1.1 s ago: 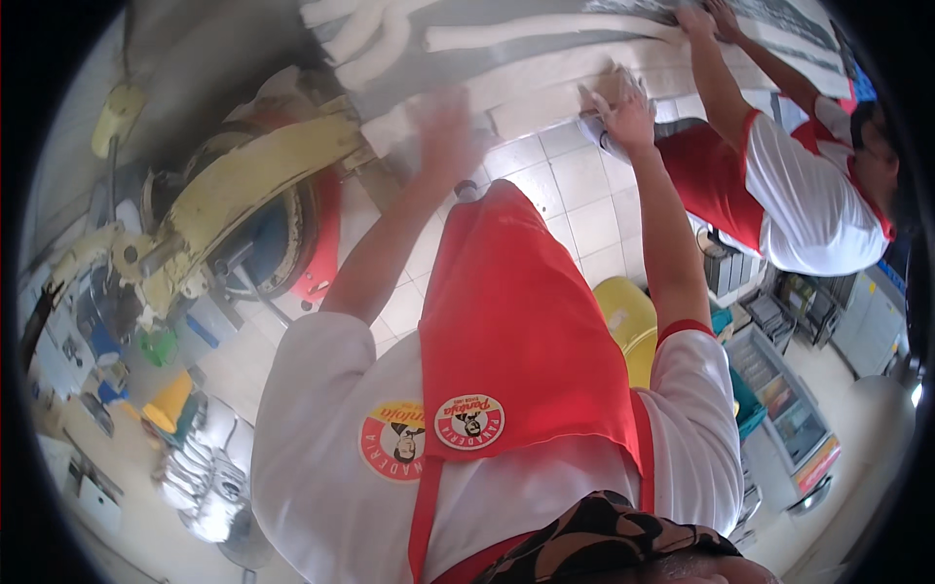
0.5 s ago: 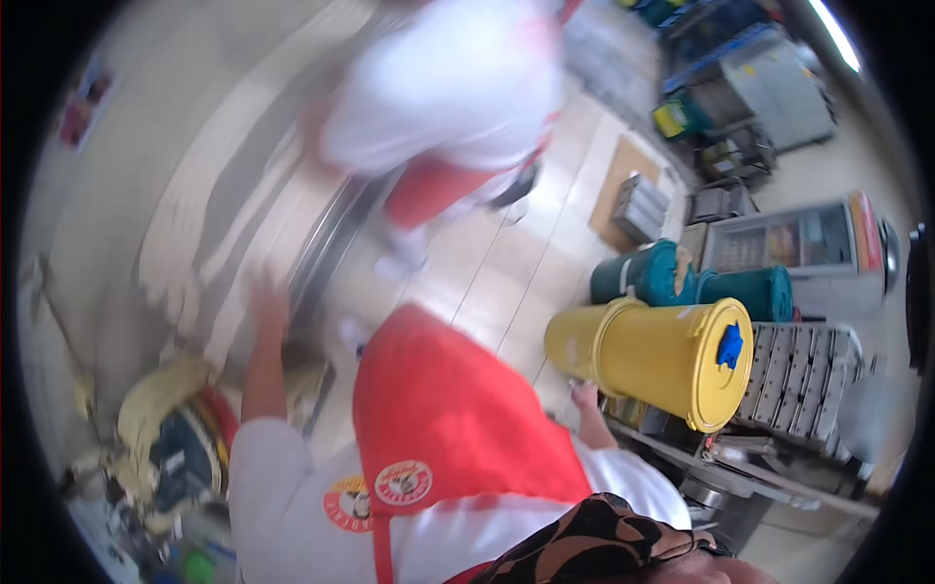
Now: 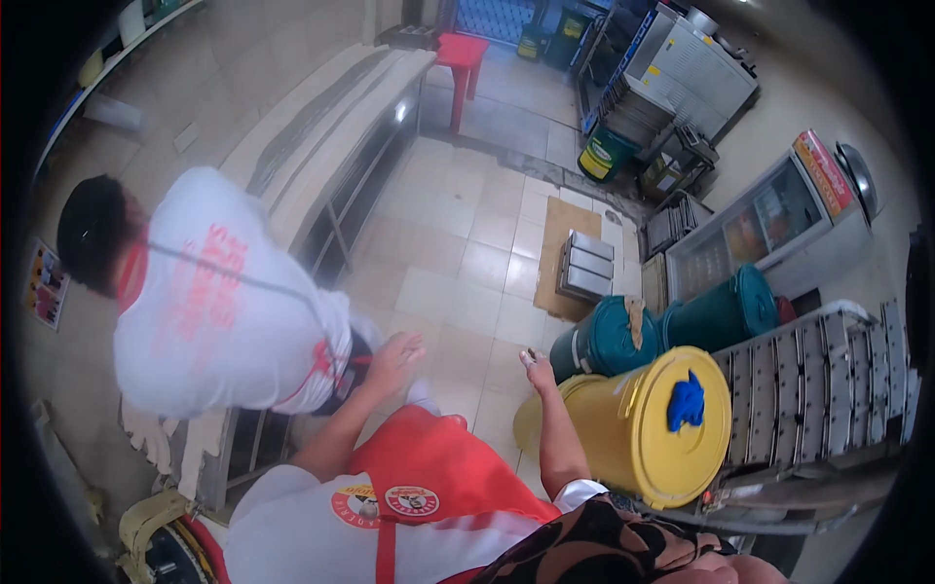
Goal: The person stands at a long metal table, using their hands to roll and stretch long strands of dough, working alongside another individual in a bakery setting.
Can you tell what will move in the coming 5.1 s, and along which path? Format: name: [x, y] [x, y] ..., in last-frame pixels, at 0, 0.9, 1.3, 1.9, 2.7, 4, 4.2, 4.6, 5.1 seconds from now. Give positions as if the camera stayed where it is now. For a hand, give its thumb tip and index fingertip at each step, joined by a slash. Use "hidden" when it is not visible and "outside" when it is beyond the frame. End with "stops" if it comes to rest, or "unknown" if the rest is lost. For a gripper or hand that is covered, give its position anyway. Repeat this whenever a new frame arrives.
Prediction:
long dough strand: [299, 134] [299, 134] [299, 134] [299, 134] [370, 67] [365, 77] stops
left hand: [417, 352]/[415, 333] [454, 161]/[450, 164] [393, 120]/[384, 119] [407, 70]/[396, 70] [399, 62]/[386, 60] [391, 72]/[375, 72] [396, 66]/[383, 73] stops
right hand: [521, 355]/[531, 352] [536, 280]/[538, 287] [540, 125]/[542, 124] [517, 127]/[519, 133] [401, 52]/[398, 52] [403, 43]/[401, 43] [410, 52]/[400, 51] [409, 48]/[398, 46] [408, 58]/[397, 56]

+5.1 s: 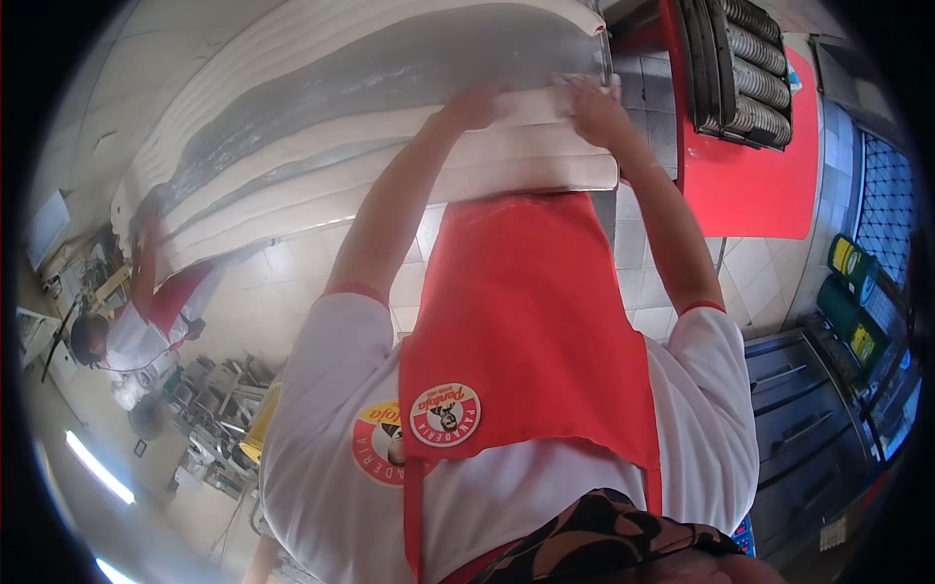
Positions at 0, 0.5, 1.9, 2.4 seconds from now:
long dough strand: [348, 130] [340, 130] [265, 163] [257, 174]
left hand: [512, 111]/[508, 89] [486, 119]/[486, 95] [362, 146]/[362, 125] [362, 134]/[358, 119]
right hand: [572, 118]/[563, 86] [540, 142]/[545, 99] [469, 130]/[469, 93] [450, 131]/[444, 95]

